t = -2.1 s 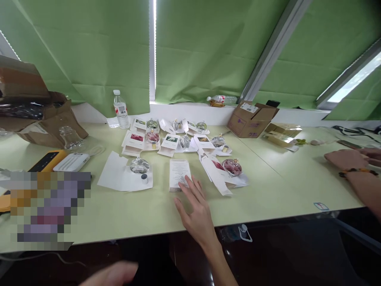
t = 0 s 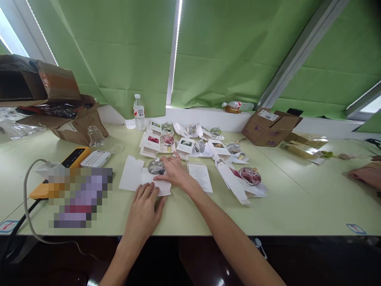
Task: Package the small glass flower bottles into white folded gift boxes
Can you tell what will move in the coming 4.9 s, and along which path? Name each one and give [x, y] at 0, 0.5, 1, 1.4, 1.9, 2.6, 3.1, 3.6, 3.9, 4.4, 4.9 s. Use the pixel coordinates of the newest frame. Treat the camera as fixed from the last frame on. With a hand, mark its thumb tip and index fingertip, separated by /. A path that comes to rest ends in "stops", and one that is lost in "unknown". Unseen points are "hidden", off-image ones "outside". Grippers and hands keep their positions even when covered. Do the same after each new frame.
plain white cardboard insert: [145, 177] [147, 181] [150, 185] [152, 187] [161, 184] [164, 161] [174, 154] [172, 158] stops
round glass bottle with pale flowers: [157, 167] [158, 162] [160, 160] stops
left hand: [164, 199]/[162, 192] [164, 201]/[163, 199] [164, 204]/[165, 204] [165, 205]/[167, 206] [166, 209]/[166, 196] [154, 173]/[150, 165] [172, 157]/[167, 151] [174, 165]/[169, 166] [174, 166]/[169, 166] [175, 168]/[171, 169] [176, 169]/[172, 170]
right hand: [152, 179]/[159, 164] [154, 174]/[163, 159] [156, 170]/[164, 153] [169, 170]/[179, 178] [184, 171]/[190, 181] [194, 151]/[190, 160] [194, 154]/[191, 152] [202, 150]/[194, 160] [200, 153]/[193, 161] [196, 157]/[191, 160] [195, 158]/[189, 160]

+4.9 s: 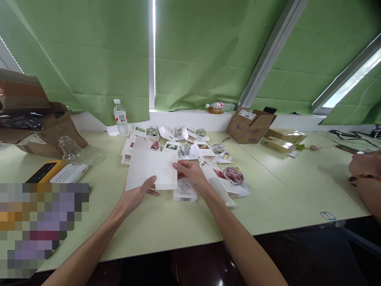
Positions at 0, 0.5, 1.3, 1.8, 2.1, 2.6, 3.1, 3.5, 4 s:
plain white cardboard insert: [152, 167] [155, 166] [158, 165] [164, 166] [165, 165] [170, 165] [166, 168] [165, 169] [163, 167]
left hand: [156, 177]/[154, 178] [157, 180]/[158, 178] [158, 177]/[159, 176] [157, 179]/[157, 167] [156, 180]/[155, 163] [160, 184]/[158, 166] [156, 176]/[158, 169] [156, 177]/[158, 169] [150, 173]/[160, 171]

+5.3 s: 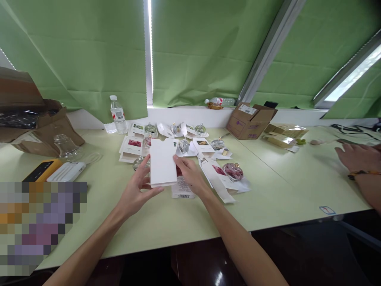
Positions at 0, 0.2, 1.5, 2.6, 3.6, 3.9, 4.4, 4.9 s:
plain white cardboard insert: [163, 163] [162, 162] [176, 179] [172, 178] [162, 160] stops
left hand: [162, 186]/[148, 154] [160, 183]/[150, 156] [165, 188]/[162, 165] [162, 186]/[167, 180] [154, 177]/[154, 166] [152, 175]/[151, 163] stops
right hand: [176, 156]/[173, 169] [175, 157]/[172, 172] [173, 167]/[171, 168] [172, 169]/[173, 173] [170, 166]/[167, 163] [171, 165]/[165, 163] [172, 164]/[165, 164] [168, 172]/[163, 163]

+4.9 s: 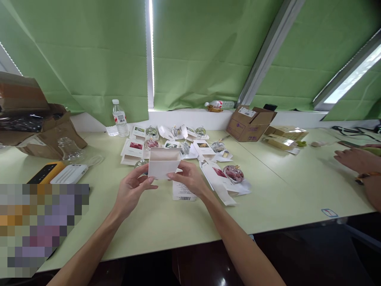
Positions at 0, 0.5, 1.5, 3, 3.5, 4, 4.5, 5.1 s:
plain white cardboard insert: [164, 164] [163, 161] [164, 165] [167, 166] [172, 164] [187, 158] [183, 164] [181, 164]
left hand: [153, 178]/[152, 165] [153, 178]/[152, 164] [154, 182]/[157, 169] [163, 189]/[152, 165] [161, 187]/[156, 167] [164, 189]/[165, 184] [167, 193]/[170, 180] [165, 188]/[168, 182]
right hand: [170, 174]/[164, 166] [171, 171]/[170, 158] [168, 171]/[165, 158] [165, 177]/[162, 170] [178, 160]/[175, 158] [193, 153]/[188, 152] [186, 160]/[184, 155] [186, 157]/[184, 156]

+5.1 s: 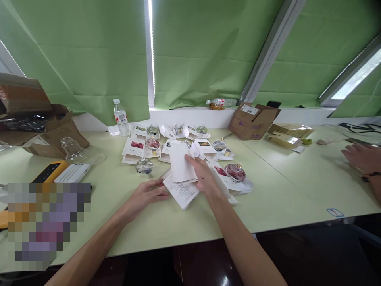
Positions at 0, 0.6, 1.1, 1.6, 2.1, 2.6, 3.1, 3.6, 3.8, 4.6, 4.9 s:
plain white cardboard insert: [182, 163] [179, 166] [181, 162] [181, 162] [185, 159] [184, 161] [182, 161] [188, 156] [190, 154] stops
white gift box with printed text: [181, 191] [184, 196] [186, 193] [182, 187] [180, 184] [178, 184] [175, 186] [174, 187] [174, 190] [175, 192] [176, 193]
left hand: [166, 186]/[169, 181] [172, 189]/[168, 179] [170, 181]/[168, 178] [170, 170]/[174, 165] [159, 162]/[158, 155] [164, 167]/[157, 159] [169, 172]/[164, 159] [170, 175]/[169, 165] [171, 178]/[169, 166] [173, 184]/[171, 163] [175, 185]/[173, 164]
right hand: [187, 156]/[185, 155] [181, 158]/[180, 159] [184, 156]/[181, 156] [186, 154]/[182, 154] [191, 152]/[186, 153] [190, 153]/[184, 153] [187, 153]/[181, 153] [195, 150]/[190, 149] [197, 149]/[192, 147] [197, 149]/[194, 150] [198, 149]/[199, 149]

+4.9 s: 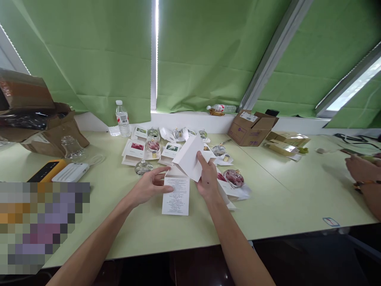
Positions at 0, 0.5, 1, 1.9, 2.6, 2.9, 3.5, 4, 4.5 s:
plain white cardboard insert: [191, 158] [189, 153] [184, 156] [182, 154] [175, 150] [176, 151] [175, 151] [172, 151] [169, 153]
white gift box with printed text: [176, 196] [176, 196] [175, 195] [172, 190] stops
left hand: [174, 188]/[173, 167] [174, 190]/[173, 170] [174, 189]/[175, 171] [171, 181]/[165, 169] stops
right hand: [198, 153]/[199, 154] [198, 154]/[198, 151] [192, 155]/[193, 152] [190, 154]/[193, 149] [179, 147]/[179, 143] [178, 151]/[178, 148] [178, 153]/[178, 149] [176, 156]/[176, 153] [176, 156]/[176, 155]

